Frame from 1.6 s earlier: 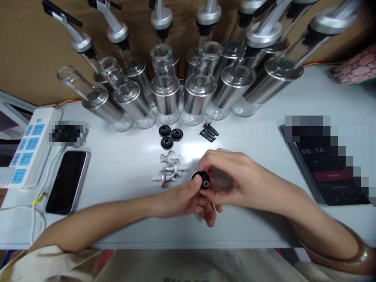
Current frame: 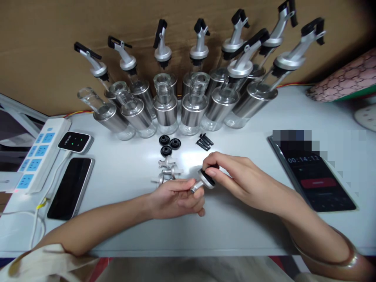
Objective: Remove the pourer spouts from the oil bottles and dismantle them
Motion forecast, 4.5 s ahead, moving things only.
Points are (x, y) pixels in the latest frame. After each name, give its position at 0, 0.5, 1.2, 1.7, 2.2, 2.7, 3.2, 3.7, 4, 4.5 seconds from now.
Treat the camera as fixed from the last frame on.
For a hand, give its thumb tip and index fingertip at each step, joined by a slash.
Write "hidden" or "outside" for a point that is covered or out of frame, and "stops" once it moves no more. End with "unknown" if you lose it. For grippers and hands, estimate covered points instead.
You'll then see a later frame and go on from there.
silver pourer spout body: (203, 181) (207, 185) (205, 181) (201, 180) (213, 198) (221, 231) (183, 186) (183, 183) (183, 186) (185, 186)
round black rubber stopper: (209, 175) (212, 178) (211, 173) (207, 171) (195, 153) (179, 152) stops
left hand: (198, 178)/(189, 201) (203, 188)/(200, 201) (199, 180)/(199, 200) (195, 178)/(195, 198) (207, 197)/(201, 214) (216, 232)/(203, 247) (166, 187)/(170, 186) (170, 196)/(177, 164) (175, 195)/(176, 166) (179, 199)/(175, 168)
right hand: (205, 168)/(207, 175) (199, 170)/(223, 183) (210, 172)/(207, 175) (213, 173)/(199, 166) (196, 157)/(191, 155) (196, 156)/(187, 153) (191, 178)/(191, 176) (189, 191)/(184, 179) (190, 189)/(187, 185) (190, 195)/(186, 181)

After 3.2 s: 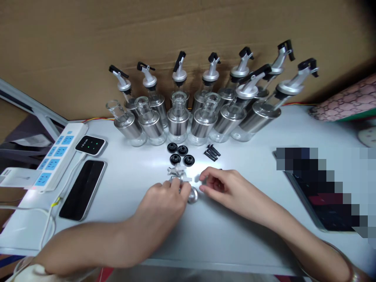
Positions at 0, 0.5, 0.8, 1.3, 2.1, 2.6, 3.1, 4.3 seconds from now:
silver pourer spout body: (192, 194) (191, 191) (192, 194) (193, 195) (195, 191) (199, 193) (198, 195) (194, 189)
left hand: (175, 194)/(179, 193) (178, 204)/(186, 172) (183, 203)/(185, 174) (187, 208)/(183, 175) (179, 186)/(177, 182) (183, 205)/(185, 181) (167, 209)/(180, 172) (188, 201)/(177, 180)
right hand: (200, 186)/(200, 184) (198, 199)/(194, 187) (200, 197)/(197, 192) (199, 203)/(195, 189) (201, 197)/(201, 192) (202, 192)/(206, 186) (202, 202)/(190, 184) (201, 193)/(211, 198)

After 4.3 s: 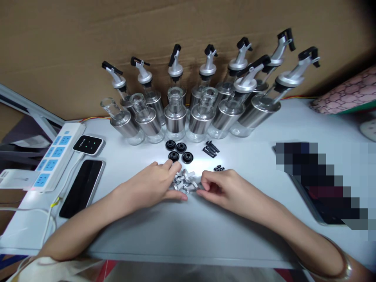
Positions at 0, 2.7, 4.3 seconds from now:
glass oil bottle with steel sleeve: (227, 116) (232, 115) (199, 221)
silver pourer spout body: (247, 81) (250, 74) (213, 137)
left hand: (187, 199)/(175, 178) (206, 235)/(200, 235) outside/(214, 246)
right hand: (199, 191)/(210, 195) (232, 82)/(236, 72) (192, 101)/(206, 142)

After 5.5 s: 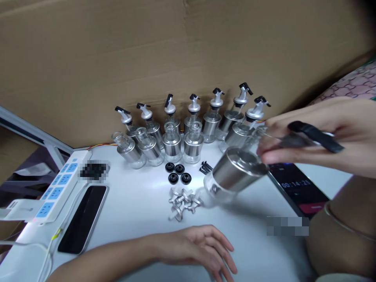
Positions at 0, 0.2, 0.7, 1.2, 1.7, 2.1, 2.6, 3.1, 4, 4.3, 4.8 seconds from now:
glass oil bottle with steel sleeve: (234, 174) (235, 142) (219, 142) (215, 143) stops
silver pourer spout body: (303, 139) (282, 120) (235, 126) (229, 128) (219, 146) (206, 188) (203, 199) (205, 204) (204, 218) (204, 218) (209, 224)
black spout lever: (316, 136) (285, 116) (236, 122) (230, 125) (224, 146) (210, 184) (206, 198) (206, 202) (205, 205) (206, 205) (214, 182)
left hand: (219, 270)/(230, 251) (218, 267)/(229, 251) (216, 266)/(229, 251) (216, 265)/(229, 251) (215, 261)/(228, 246) (209, 229)/(215, 211) (206, 218)/(204, 234) (198, 207)/(211, 237) (211, 220)/(201, 235) (210, 216)/(203, 235) (208, 216)/(203, 247)
right hand: (261, 172)/(266, 161) (252, 132)/(259, 131) (223, 130)/(239, 133) (217, 133)/(237, 134) (204, 143)/(210, 147) (197, 188)/(203, 181) (193, 203)/(202, 198) (190, 207)/(206, 204) (191, 212)/(211, 203) (190, 205)/(209, 203) (204, 181)/(214, 196)

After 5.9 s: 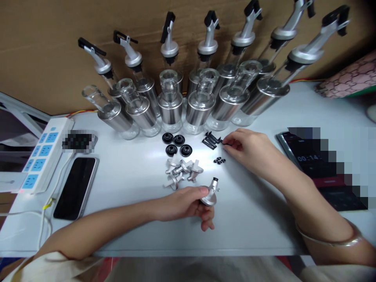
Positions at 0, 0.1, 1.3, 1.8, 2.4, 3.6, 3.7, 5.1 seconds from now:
black spout lever: (223, 142) (221, 141) (212, 136) (212, 135) (217, 138) stops
small black spout cap: (216, 179) (215, 180) (216, 180) (216, 179) (215, 178) (232, 151) (234, 149) (221, 157)
left hand: (212, 189)/(204, 214) (212, 189)/(205, 214) (211, 188)/(206, 213) (211, 187)/(205, 212) (206, 181)/(199, 207) (209, 185)/(208, 212) stops
right hand: (228, 145)/(224, 147) (227, 143)/(222, 146) (212, 152)/(203, 147) (213, 151)/(206, 145) (211, 164)/(209, 169) (229, 154)/(230, 157) (231, 151)/(232, 153) (229, 160)/(216, 157)

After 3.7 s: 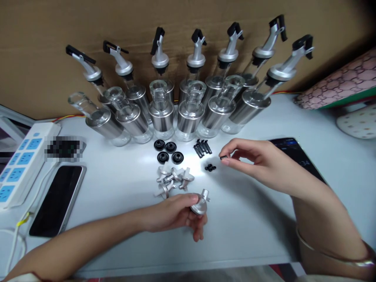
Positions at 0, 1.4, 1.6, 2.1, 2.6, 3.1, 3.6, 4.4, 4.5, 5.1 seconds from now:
small black spout cap: (223, 157) (212, 164) (211, 164) (211, 164) (210, 165) (210, 166) (209, 168) (213, 167) stops
right hand: (220, 159)/(221, 161) (219, 168)/(207, 164) (214, 173)/(206, 166) (216, 167)/(206, 164) (212, 171)/(204, 164) (208, 173)/(204, 167) (205, 171)/(200, 171) (211, 177)/(207, 168) (210, 174)/(208, 166) (217, 173)/(209, 164)

